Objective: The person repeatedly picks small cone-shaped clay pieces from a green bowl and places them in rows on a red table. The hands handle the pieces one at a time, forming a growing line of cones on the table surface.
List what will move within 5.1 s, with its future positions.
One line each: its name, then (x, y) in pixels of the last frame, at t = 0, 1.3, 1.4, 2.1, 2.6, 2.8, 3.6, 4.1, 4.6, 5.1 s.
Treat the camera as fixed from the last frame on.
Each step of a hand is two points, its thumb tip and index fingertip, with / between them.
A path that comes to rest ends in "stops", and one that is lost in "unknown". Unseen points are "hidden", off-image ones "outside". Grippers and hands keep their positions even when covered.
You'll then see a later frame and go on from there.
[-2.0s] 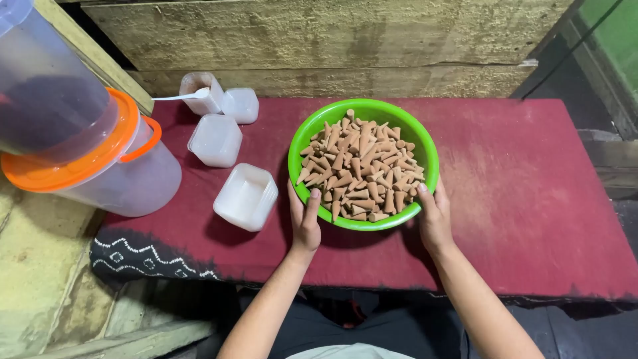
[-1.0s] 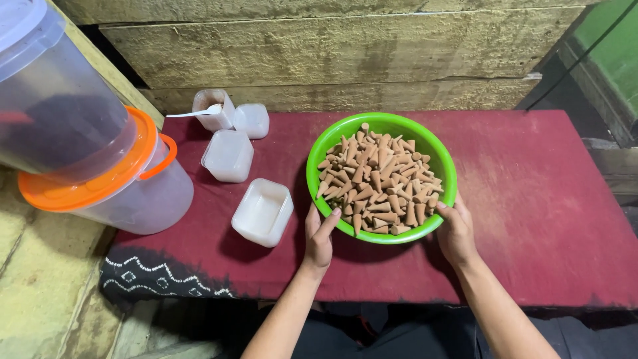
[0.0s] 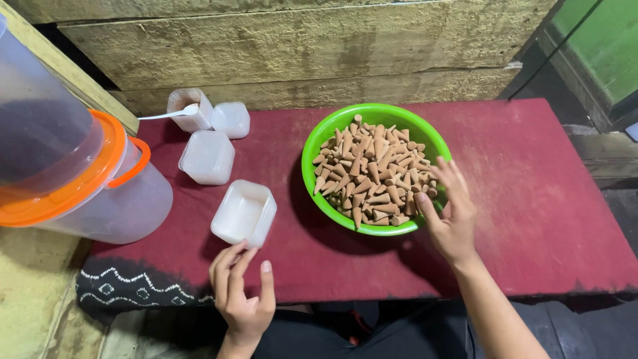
green bowl of clay cones: (377, 170) (361, 144) stops
small brown clay cone: hidden (419, 154) (416, 156) (455, 167) stops
small brown clay cone: hidden hidden hidden hidden hidden hidden hidden (371, 128) (456, 133) (476, 171)
left hand: (262, 261)/(254, 249) (328, 178)/(299, 148) (324, 173)/(297, 149) (402, 241)/(401, 227) (407, 211)/(415, 204) (405, 201)/(413, 192) (406, 202)/(413, 195) (395, 205)/(404, 192) (403, 205)/(407, 181) (408, 225)/(419, 203)
right hand: (419, 195)/(430, 167) (433, 152)/(426, 154) (428, 148)/(422, 151) (456, 166)/(459, 162) (450, 173)/(462, 154) (456, 165)/(461, 148) (367, 126)/(366, 119) (377, 130)/(381, 124) (463, 140)/(465, 132) (483, 172)/(485, 170)

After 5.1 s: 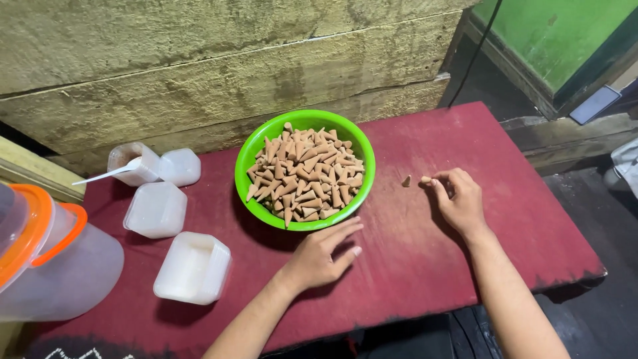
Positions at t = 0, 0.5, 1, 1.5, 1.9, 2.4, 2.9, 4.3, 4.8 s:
small brown clay cone: (407, 182) (407, 182) (407, 182) (407, 182) (407, 182) (407, 182) (414, 179) (441, 174) (442, 174)
small brown clay cone: hidden hidden hidden hidden (387, 161) (392, 183) (404, 182) hidden hidden
left hand: (359, 249)/(365, 225) (337, 181)/(346, 170) (333, 165)/(331, 167) (335, 162)/(330, 161) (384, 167)/(384, 159) (398, 184)/(398, 179) (404, 187)/(408, 178) (360, 171)/(353, 166) (353, 170)/(355, 170)
right hand: (433, 181)/(434, 179) (420, 192)/(419, 184) (420, 191)/(419, 183) (420, 190)/(419, 183) (419, 191)/(420, 184) (419, 191)/(421, 185) (416, 188)/(417, 165) (446, 172)/(447, 164) (447, 174)/(449, 162)

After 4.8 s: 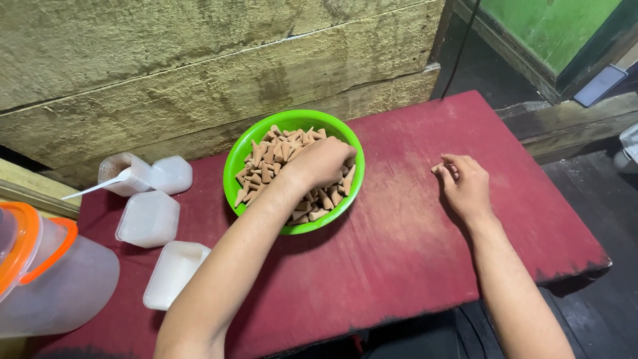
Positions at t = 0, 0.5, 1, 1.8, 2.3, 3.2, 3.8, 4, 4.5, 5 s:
small brown clay cone: hidden hidden hidden (471, 151) (456, 163) stops
small brown clay cone: hidden (352, 147) (420, 184) (412, 162) (430, 164) stops
left hand: (340, 171)/(343, 171) (348, 152)/(353, 144) (413, 187)/(418, 176) (421, 166)/(420, 144) (427, 163)/(437, 128) (339, 176)/(335, 172) (352, 160)/(349, 156) (349, 164)/(348, 156) (350, 146)/(351, 134) (340, 127)/(344, 122)
right hand: (440, 169)/(442, 157) (440, 169)/(441, 156) (455, 158)/(454, 147) (479, 153)/(474, 148) (458, 168)/(467, 147) (462, 172)/(470, 144) (464, 168)/(473, 142) stops

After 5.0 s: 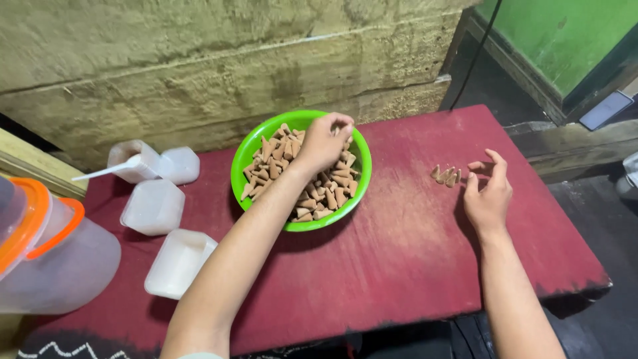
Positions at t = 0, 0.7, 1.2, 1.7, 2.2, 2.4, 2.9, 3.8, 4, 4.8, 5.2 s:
small brown clay cone: hidden hidden (356, 146) (417, 198) (424, 225) (461, 186) stops
small brown clay cone: hidden hidden hidden hidden hidden (405, 233) (395, 225) (437, 197) (450, 187) stops
small brown clay cone: hidden hidden hidden hidden hidden hidden hidden (390, 221) (390, 219) (395, 223) (478, 172)
left hand: (350, 127)/(355, 122) (350, 156)/(351, 154) (361, 151)/(360, 146) (416, 193)/(417, 184) (414, 238)/(414, 226) (410, 236)/(411, 224) (396, 224)/(397, 216) (391, 225)/(395, 211) (388, 220)/(392, 210) (393, 221)/(396, 221) (373, 229)/(388, 210)
right hand: (471, 177)/(485, 151) (470, 175)/(484, 150) (476, 173)/(482, 147) (457, 181)/(467, 167) (432, 233)/(431, 230) (467, 184)/(467, 182) (461, 188)/(472, 168) (441, 202)/(442, 196) (459, 190)/(456, 186) (402, 225)/(396, 219) (486, 175)/(483, 169)

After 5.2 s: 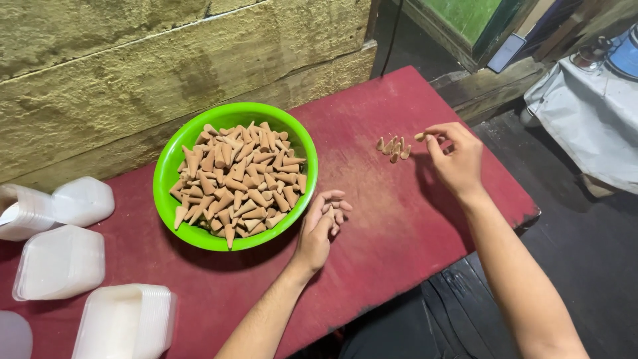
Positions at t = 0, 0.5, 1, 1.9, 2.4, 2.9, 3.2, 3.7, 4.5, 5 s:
small brown clay cone: (330, 214) (338, 206) (380, 151) stops
small brown clay cone: hidden hidden hidden hidden hidden (208, 172) (195, 179) (193, 196) hidden hidden
left hand: (332, 220)/(343, 196) (349, 212)/(335, 187) (384, 152)/(387, 145) (340, 209)/(338, 203) (254, 171)/(252, 172) (195, 175)/(196, 170) (175, 176)/(175, 175) (182, 187)/(187, 177) (223, 227)/(231, 217) (271, 242)/(275, 250)
right hand: (427, 138)/(423, 132) (413, 145)/(412, 138) (413, 145)/(412, 138) (420, 148)/(413, 136) (418, 143)/(417, 132) (419, 142)/(423, 123) (421, 142)/(424, 121) (420, 141)/(426, 120) (422, 142)/(425, 121) (436, 130)/(436, 119)

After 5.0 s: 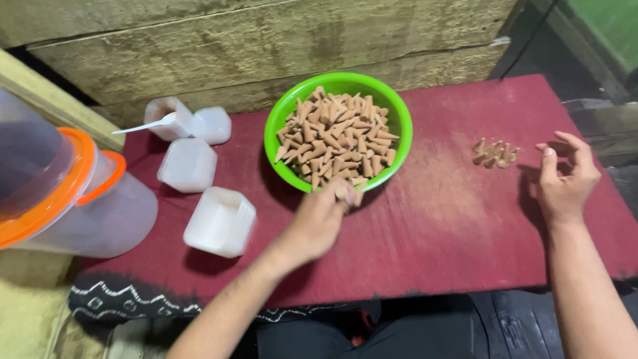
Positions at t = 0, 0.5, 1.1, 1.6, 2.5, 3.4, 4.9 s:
small brown clay cone: hidden (450, 228) (501, 168) stops
small brown clay cone: (357, 191) (438, 227) (418, 222) (417, 247) (526, 166) (518, 169) (517, 171)
small brown clay cone: hidden hidden hidden hidden (459, 151) (480, 149) (476, 151)
left hand: (351, 199)/(353, 206) (435, 226)/(447, 230) (432, 225)/(411, 242) (426, 252)/(415, 262) (459, 157)/(471, 141) (481, 150)/(486, 140) (377, 128)/(373, 125)
right hand: (552, 148)/(556, 135) (457, 227)/(455, 219) (504, 167)/(505, 161) (439, 260)/(428, 243) (520, 170)/(529, 162) (515, 175)/(521, 164) (523, 175)/(532, 158)

